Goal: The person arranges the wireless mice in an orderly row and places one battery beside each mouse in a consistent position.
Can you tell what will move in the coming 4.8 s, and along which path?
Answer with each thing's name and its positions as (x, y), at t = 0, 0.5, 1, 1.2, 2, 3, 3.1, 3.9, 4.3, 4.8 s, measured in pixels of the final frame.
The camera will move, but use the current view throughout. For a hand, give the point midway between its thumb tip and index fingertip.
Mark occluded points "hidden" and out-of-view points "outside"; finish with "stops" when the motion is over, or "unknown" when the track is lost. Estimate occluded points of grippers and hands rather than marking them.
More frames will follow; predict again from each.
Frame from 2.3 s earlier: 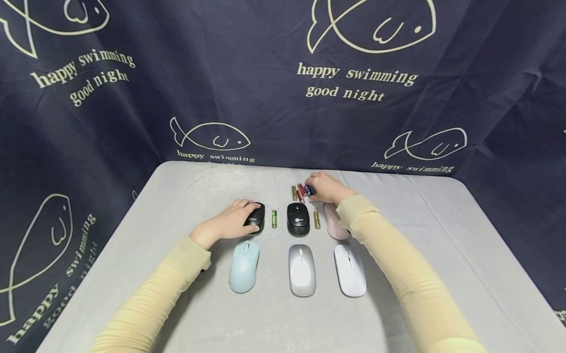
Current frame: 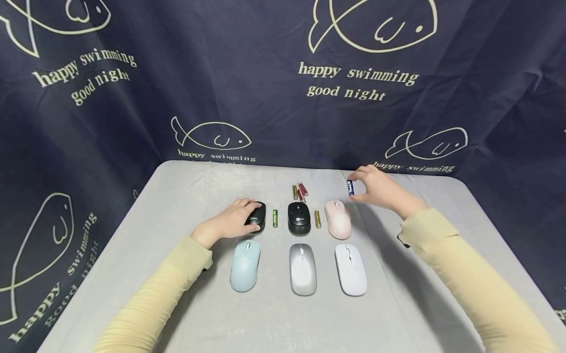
blue battery: (350, 187) (360, 200) (360, 209) (361, 211) (358, 217) stops
right hand: (355, 190) (365, 203) (365, 212) (366, 214) (364, 220) (363, 219) (363, 219) (363, 215) (362, 207) (354, 195)

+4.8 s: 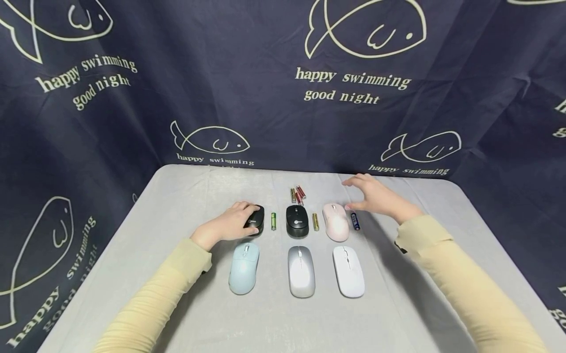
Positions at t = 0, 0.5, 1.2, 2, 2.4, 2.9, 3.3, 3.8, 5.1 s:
right hand: (351, 196) (341, 185) (326, 177) (311, 181) (305, 183) (304, 188) (304, 191) (306, 192) (309, 191)

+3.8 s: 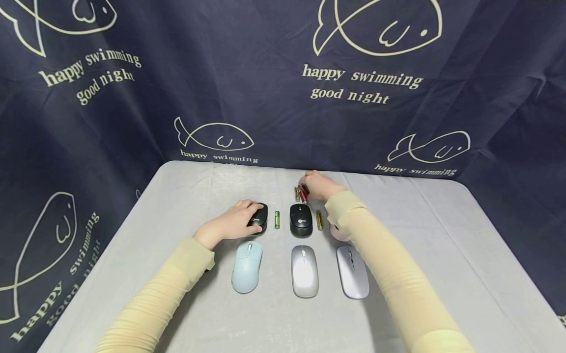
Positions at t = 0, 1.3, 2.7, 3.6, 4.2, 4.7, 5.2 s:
red battery: (305, 190) (308, 188) (316, 180) (308, 186) (300, 205) (291, 223) (285, 241)
right hand: (310, 192) (314, 192) (320, 183) (313, 189) (305, 207) (296, 225) (289, 243)

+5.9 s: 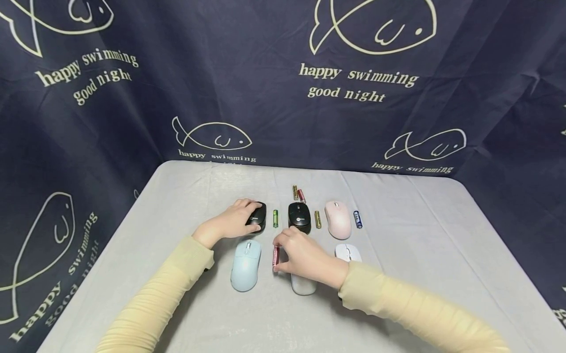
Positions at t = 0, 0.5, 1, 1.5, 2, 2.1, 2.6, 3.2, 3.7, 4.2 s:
right hand: (279, 259) (278, 264) (278, 265) (277, 263) (280, 251) (281, 248) (290, 229) (299, 205) (304, 194) (307, 183)

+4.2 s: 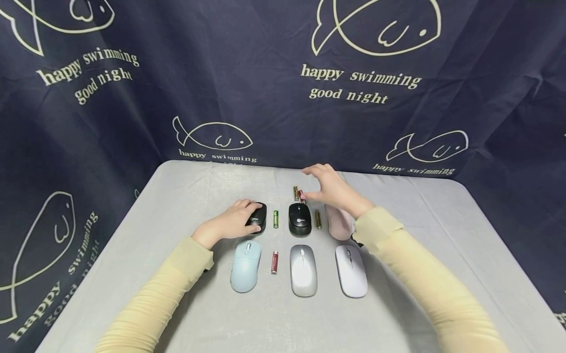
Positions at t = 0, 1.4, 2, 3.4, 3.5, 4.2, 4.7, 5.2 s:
red battery: (301, 196) (301, 196) (301, 198) (302, 195) (302, 195) (304, 195) (308, 193) (312, 191)
right hand: (308, 184) (309, 194) (307, 197) (307, 196) (308, 196) (309, 196) (313, 193) (317, 193)

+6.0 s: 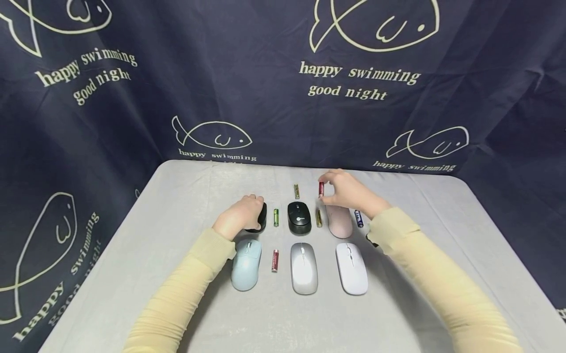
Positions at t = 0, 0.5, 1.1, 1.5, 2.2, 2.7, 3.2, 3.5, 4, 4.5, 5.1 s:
red battery: (321, 189) (324, 189) (327, 195) (331, 206) (334, 228) (336, 243) (329, 251) (327, 253) (325, 261) stops
right hand: (326, 190) (328, 190) (332, 197) (337, 207) (340, 231) (342, 246) (335, 254) (333, 256) (331, 263) stops

